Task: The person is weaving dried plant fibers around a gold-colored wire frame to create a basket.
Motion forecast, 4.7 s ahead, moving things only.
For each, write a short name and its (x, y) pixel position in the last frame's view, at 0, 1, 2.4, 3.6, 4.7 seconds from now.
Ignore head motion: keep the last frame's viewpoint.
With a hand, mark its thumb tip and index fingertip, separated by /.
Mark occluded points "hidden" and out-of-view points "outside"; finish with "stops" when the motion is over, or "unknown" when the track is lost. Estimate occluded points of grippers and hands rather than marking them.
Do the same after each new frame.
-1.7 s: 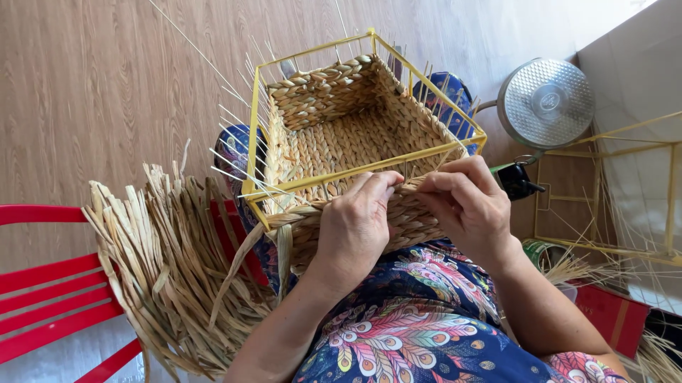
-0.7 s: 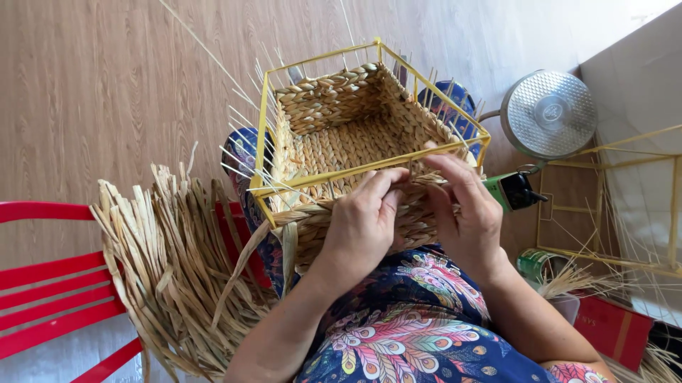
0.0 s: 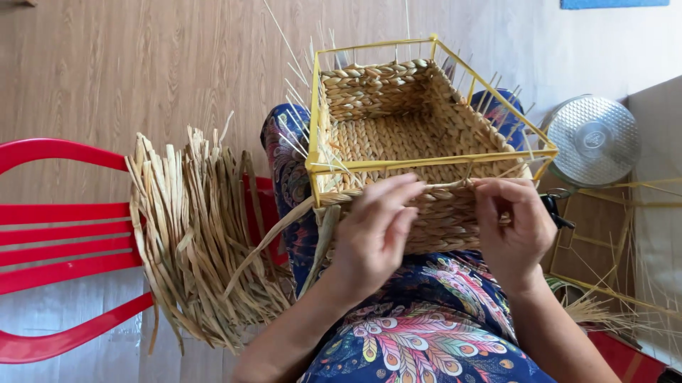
woven basket on gold wire frame: (410, 149) (416, 152) (412, 156) (425, 150) (389, 146)
long tan dried fiber strand: (261, 245) (261, 245) (210, 268) (301, 181) hidden
pale greenish dried fiber strand: (320, 250) (320, 250) (316, 264) hidden (415, 217)
left hand: (415, 209)/(419, 186) (450, 247)/(455, 203) (306, 209)/(306, 190) (320, 189)/(315, 186) (277, 170)/(267, 158)
right hand: (486, 189)/(491, 189) (418, 154)/(418, 183) (348, 213)/(342, 199) (315, 200)/(319, 190) (529, 142)/(526, 122)

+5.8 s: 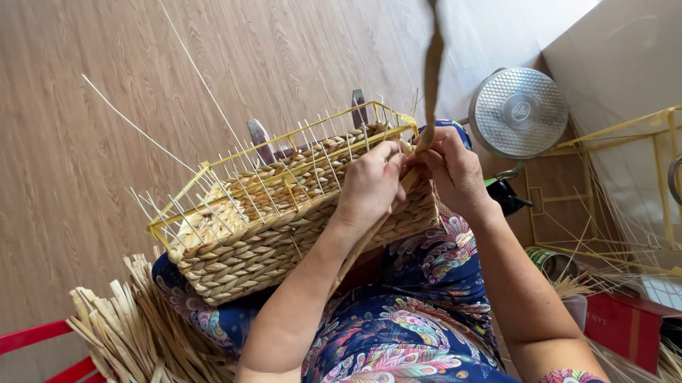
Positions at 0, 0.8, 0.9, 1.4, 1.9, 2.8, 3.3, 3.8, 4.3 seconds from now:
long tan dried fiber strand: (368, 239) (392, 211) (376, 215) (283, 234) (238, 228) (260, 251) (231, 267) (339, 244) (345, 268)
pale greenish dried fiber strand: (433, 69) (303, 174) (296, 189) (295, 196) (294, 202) (355, 241) (354, 185) (320, 115) (340, 184)
left hand: (401, 161)/(399, 151) (388, 192)/(370, 181) (405, 206)/(385, 179) (359, 190)/(354, 169) (375, 166)/(371, 166) (351, 187)/(339, 188) (343, 202)/(344, 182) (375, 165)/(376, 162) (335, 187)/(330, 185)
right hand: (424, 150)/(423, 142) (411, 159)/(417, 158) (409, 161)/(413, 157) (395, 180)/(390, 163) (404, 155)/(402, 144) (388, 153)/(392, 147) (380, 180)/(372, 159) (389, 155)/(389, 148) (376, 167)/(375, 155)

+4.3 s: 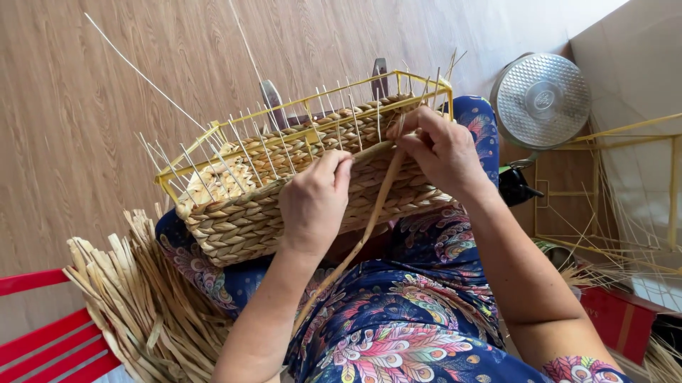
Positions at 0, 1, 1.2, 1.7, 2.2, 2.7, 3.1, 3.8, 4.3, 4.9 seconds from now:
woven basket on gold wire frame: (309, 172) (317, 176) (316, 177) (320, 174) (320, 174) (322, 177) (321, 174) stops
long tan dried fiber strand: (357, 247) (245, 145) (201, 129) (267, 190) (269, 209) (267, 211) (262, 223) (253, 245) (262, 197) (403, 238)
pale greenish dried fiber strand: (357, 160) (359, 214) (360, 224) (365, 223) (348, 175) (330, 125) (337, 154) (358, 164) hidden hidden
left hand: (352, 162)/(346, 160) (393, 175)/(382, 156) (390, 148)/(389, 135) (343, 177)/(343, 162) (351, 185)/(364, 160) (362, 159)/(356, 161) (378, 179)/(382, 163) (334, 189)/(344, 160) (362, 171)/(350, 163) (373, 190)/(372, 173)
right hand: (397, 144)/(397, 131) (392, 143)/(395, 136) (401, 137)/(404, 126) (389, 149)/(389, 138) (396, 146)/(393, 136) (379, 144)/(380, 137) (381, 155)/(372, 143) (387, 144)/(384, 135) (367, 151)/(370, 145) (359, 161)/(356, 144)

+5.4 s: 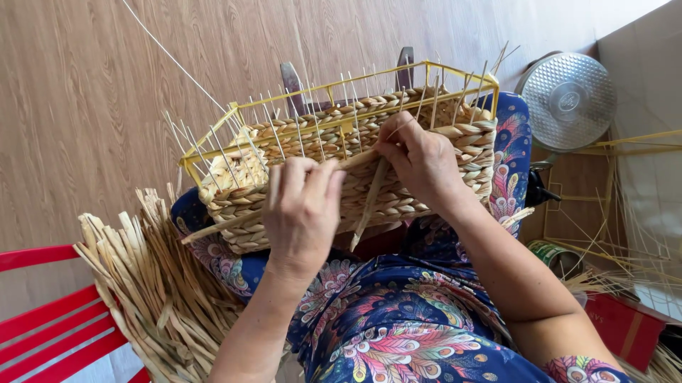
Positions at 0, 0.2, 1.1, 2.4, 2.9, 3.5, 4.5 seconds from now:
long tan dried fiber strand: (272, 207) (270, 201) hidden (249, 187) (257, 178) (295, 231) (303, 226)
pale greenish dried fiber strand: (368, 207) (379, 164) (381, 123) hidden (356, 159) (335, 168) (342, 165)
left hand: (349, 178)/(335, 160) (351, 188)/(358, 151) (378, 170)/(375, 165) (315, 175)/(301, 166) (339, 199)/(332, 197) (434, 355)/(409, 326) (474, 227)/(486, 209)
right hand: (380, 145)/(386, 135) (390, 140)/(395, 127) (381, 144)/(378, 138) (350, 172)/(346, 159) (398, 154)/(390, 149) (380, 161)/(372, 142) (391, 160)/(381, 142)

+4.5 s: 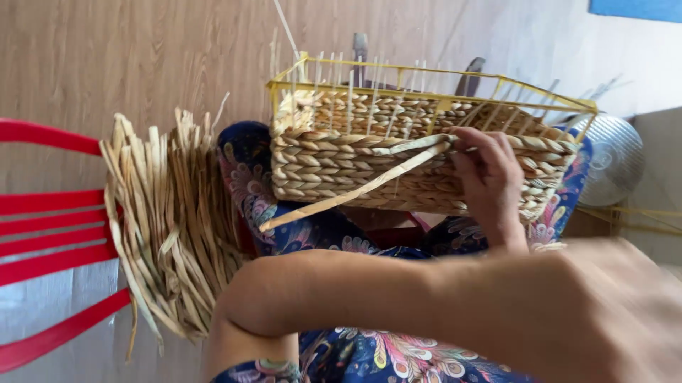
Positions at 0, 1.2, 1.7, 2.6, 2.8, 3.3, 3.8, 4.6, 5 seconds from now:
woven basket on gold wire frame: (421, 149) (427, 144) (434, 149) (434, 150) (430, 150) (436, 143) stops
long tan dried fiber strand: (357, 193) (376, 199) (376, 199) (376, 199) (376, 199) (347, 207) (367, 214) (400, 227) (339, 183)
pale greenish dried fiber strand: (410, 146) (423, 156) (423, 156) (423, 156) (423, 156) (422, 150) hidden hidden hidden
thick golden-brown dried fiber strand: hidden hidden (143, 227) (131, 158) (92, 126) (353, 186) (309, 178) (311, 148) (287, 206)
left hand: (550, 236)/(571, 222) (139, 172)/(138, 168) (156, 173)/(151, 173) (123, 170)/(111, 160) (94, 137)/(87, 125) (465, 193)/(477, 175) (458, 157)/(464, 140) (460, 147)/(453, 141) (431, 167)/(449, 140)
right hand: (459, 156)/(458, 134) (552, 153)/(545, 158) (538, 161)/(534, 161) (528, 163)/(525, 156) (517, 162)/(515, 153) (470, 147)/(479, 144) (465, 173)/(478, 168) (464, 172)/(477, 161) (468, 122)/(475, 121)

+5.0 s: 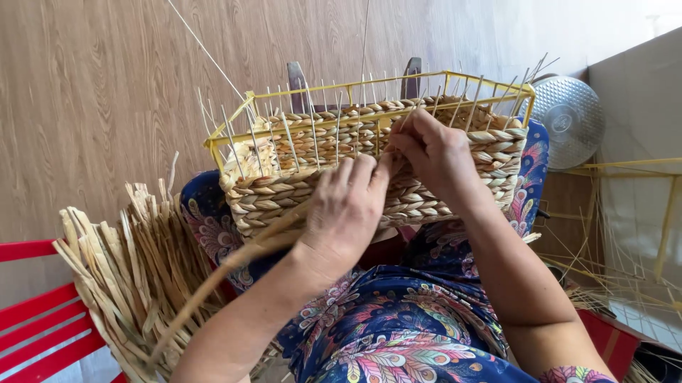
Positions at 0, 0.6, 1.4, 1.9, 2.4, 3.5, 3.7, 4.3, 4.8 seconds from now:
woven basket on gold wire frame: (373, 157) (373, 159) (372, 162) (368, 161) (367, 163) (385, 160) (382, 162) (394, 158) (390, 159)
long tan dried fiber strand: (282, 226) (300, 73) (410, 66) (397, 122) (332, 163) (314, 203) (298, 201) (238, 192) (282, 192)
thick golden-brown dried fiber strand: (237, 261) (207, 254) (332, 259) (337, 266) (337, 266) (337, 266) (383, 195) (167, 178) (369, 40)
left hand: (372, 186)/(381, 157) (382, 185)/(370, 161) (371, 141)/(374, 143) (336, 159)/(334, 156) (299, 154)/(310, 154) (287, 252)/(277, 240) (400, 237)/(374, 174) (353, 173)/(339, 164) (376, 149)/(372, 148)
right hand: (397, 134)/(403, 131) (387, 148)/(392, 144) (385, 159)/(383, 153) (524, 158)/(521, 149) (498, 142)/(517, 117) (518, 147)/(529, 124) (514, 137)/(532, 115) (377, 167)/(379, 156) (389, 145)/(393, 131)

